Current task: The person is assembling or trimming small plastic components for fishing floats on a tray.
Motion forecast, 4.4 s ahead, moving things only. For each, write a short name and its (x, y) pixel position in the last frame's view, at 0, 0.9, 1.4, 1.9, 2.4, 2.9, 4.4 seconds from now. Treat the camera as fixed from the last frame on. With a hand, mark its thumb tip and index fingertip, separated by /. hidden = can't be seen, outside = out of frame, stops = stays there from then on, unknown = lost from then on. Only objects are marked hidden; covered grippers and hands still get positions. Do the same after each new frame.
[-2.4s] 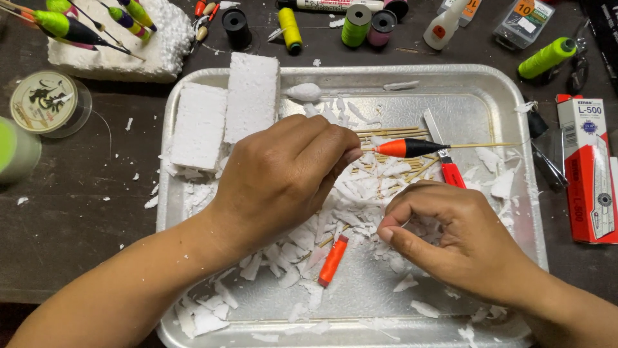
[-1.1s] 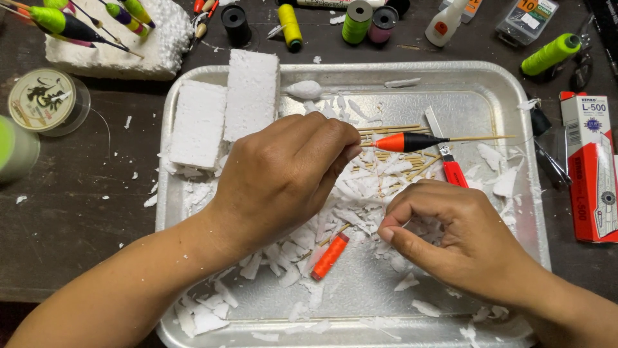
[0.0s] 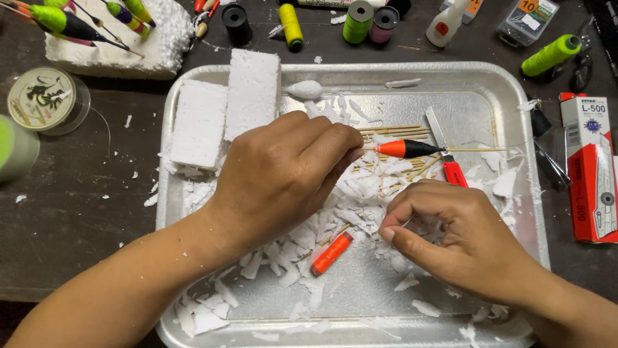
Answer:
orange and black fishing float: (408, 149) (406, 144) (405, 146) (393, 140) (396, 140) (398, 144) (401, 139)
orange thread spool: (332, 253) (342, 244) (344, 242) (345, 245) (346, 245) (350, 247) (360, 250)
left hand: (358, 143)/(344, 148) (355, 142)/(347, 147) (356, 139)/(340, 148) (332, 148)/(342, 146) (352, 138)/(337, 147) (350, 134)/(338, 145) (355, 139)/(343, 140)
right hand: (383, 230)/(386, 237) (393, 259)/(399, 271) (392, 258)/(399, 269) (389, 253)/(394, 266) stops

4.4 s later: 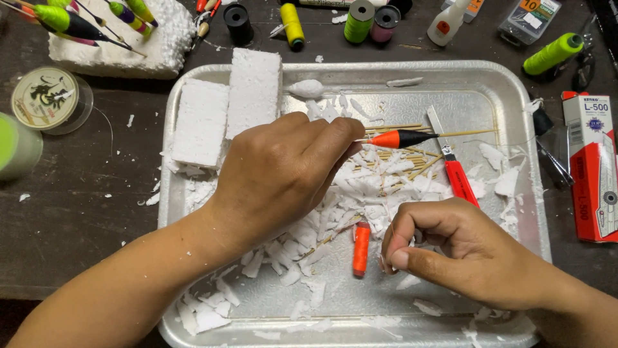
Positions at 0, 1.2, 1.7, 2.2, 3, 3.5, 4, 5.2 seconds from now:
orange thread spool: (361, 249) (362, 251) (358, 254) (357, 255) (346, 262) (342, 266) (339, 267) (336, 278)
left hand: (355, 138)/(344, 139) (350, 132)/(338, 143) (348, 132)/(345, 131) (342, 140)/(339, 141) (356, 140)/(334, 144) (352, 133)/(337, 142) stops

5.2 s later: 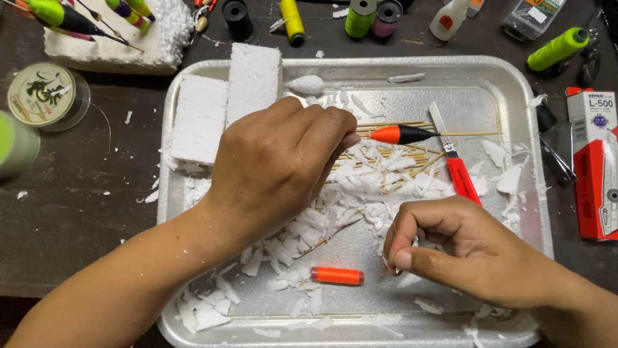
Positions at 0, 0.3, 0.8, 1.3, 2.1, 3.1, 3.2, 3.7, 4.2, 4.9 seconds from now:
orange and black fishing float: (402, 134) (401, 131) (404, 133) (406, 135) (395, 131) (399, 131) (398, 131) (396, 135) (397, 126) (398, 115)
orange thread spool: (337, 276) (336, 277) (337, 285) (337, 286) (339, 288) (338, 288) (338, 288) (338, 288) (338, 288) (343, 292)
left hand: (356, 130)/(336, 132) (320, 128)/(346, 125) (352, 129)/(333, 137) (356, 128)/(329, 146) (319, 121)/(335, 139) (355, 129)/(326, 150) (356, 129)/(327, 148) (348, 112)/(336, 125) (339, 121)/(339, 128) (344, 120)/(324, 134)

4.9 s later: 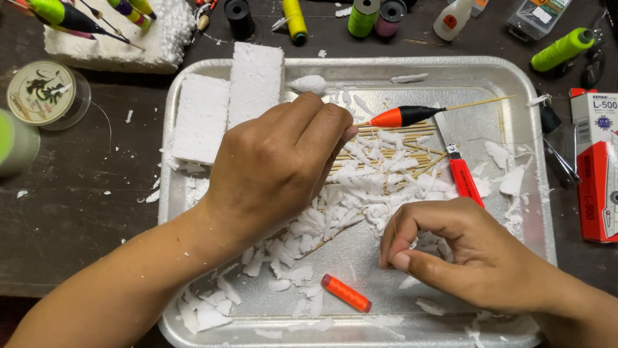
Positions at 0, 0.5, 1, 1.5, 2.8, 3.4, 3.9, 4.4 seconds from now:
orange and black fishing float: (404, 116) (402, 114) (403, 110) (411, 113) (408, 117) (408, 117) (410, 123) (414, 129)
left hand: (349, 121)/(328, 135) (320, 122)/(339, 116) (324, 122)/(331, 131) (345, 114)/(336, 126) (344, 121)/(344, 131) (319, 134)/(358, 119) (348, 124)/(344, 134) (355, 122)/(338, 139)
right hand: (392, 254)/(399, 265) (390, 256)/(402, 268) (394, 261)/(405, 271) (394, 260)/(403, 271) (392, 263)/(405, 274) stops

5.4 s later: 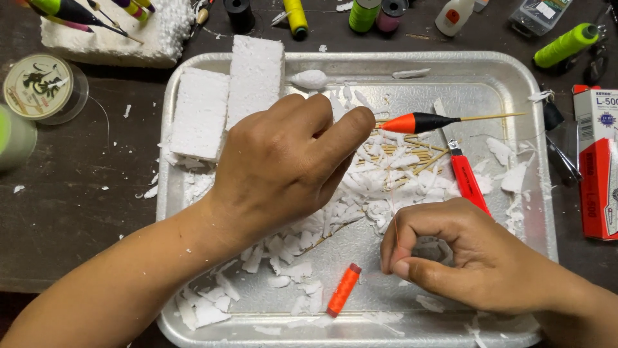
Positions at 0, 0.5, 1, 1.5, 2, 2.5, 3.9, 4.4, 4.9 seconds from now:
orange and black fishing float: (417, 123) (422, 121) (419, 119) (419, 114) (426, 122) (423, 116) (424, 123) (426, 122) (430, 129)
orange thread spool: (344, 290) (335, 283) (330, 278) (329, 278) (329, 277) (327, 269) (328, 266) (326, 260) (326, 259)
left hand: (346, 125)/(357, 120) (359, 118)/(339, 132) (332, 119)/(357, 114) (340, 122)/(356, 119) (357, 116)/(348, 124) (326, 122)/(372, 116) (361, 120)/(338, 130) (361, 120)/(347, 118) (358, 123)/(350, 115)

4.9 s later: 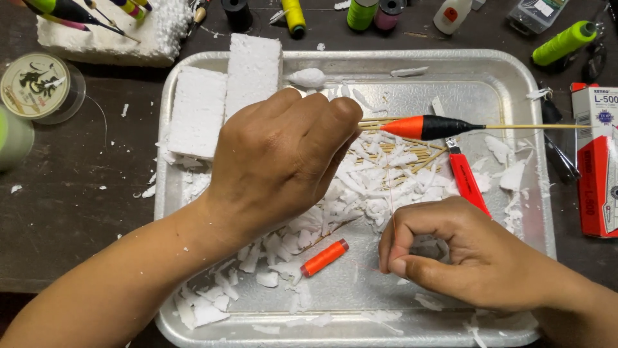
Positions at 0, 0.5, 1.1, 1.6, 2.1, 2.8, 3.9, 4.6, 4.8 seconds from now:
orange and black fishing float: (428, 128) (426, 127) (404, 128) (402, 132) (404, 136) (410, 129) (410, 124) stops
orange thread spool: (324, 258) (325, 258) (328, 257) (323, 249) (322, 250) (323, 247) (330, 244) (337, 243) (340, 246)
left hand: (356, 122)/(348, 114) (350, 123)/(355, 100) (349, 124)/(333, 135) (332, 114)/(332, 132) (348, 111)/(330, 132) (353, 115)/(335, 131) (349, 121)/(348, 120) (355, 117)/(345, 120) (352, 121)/(346, 117)

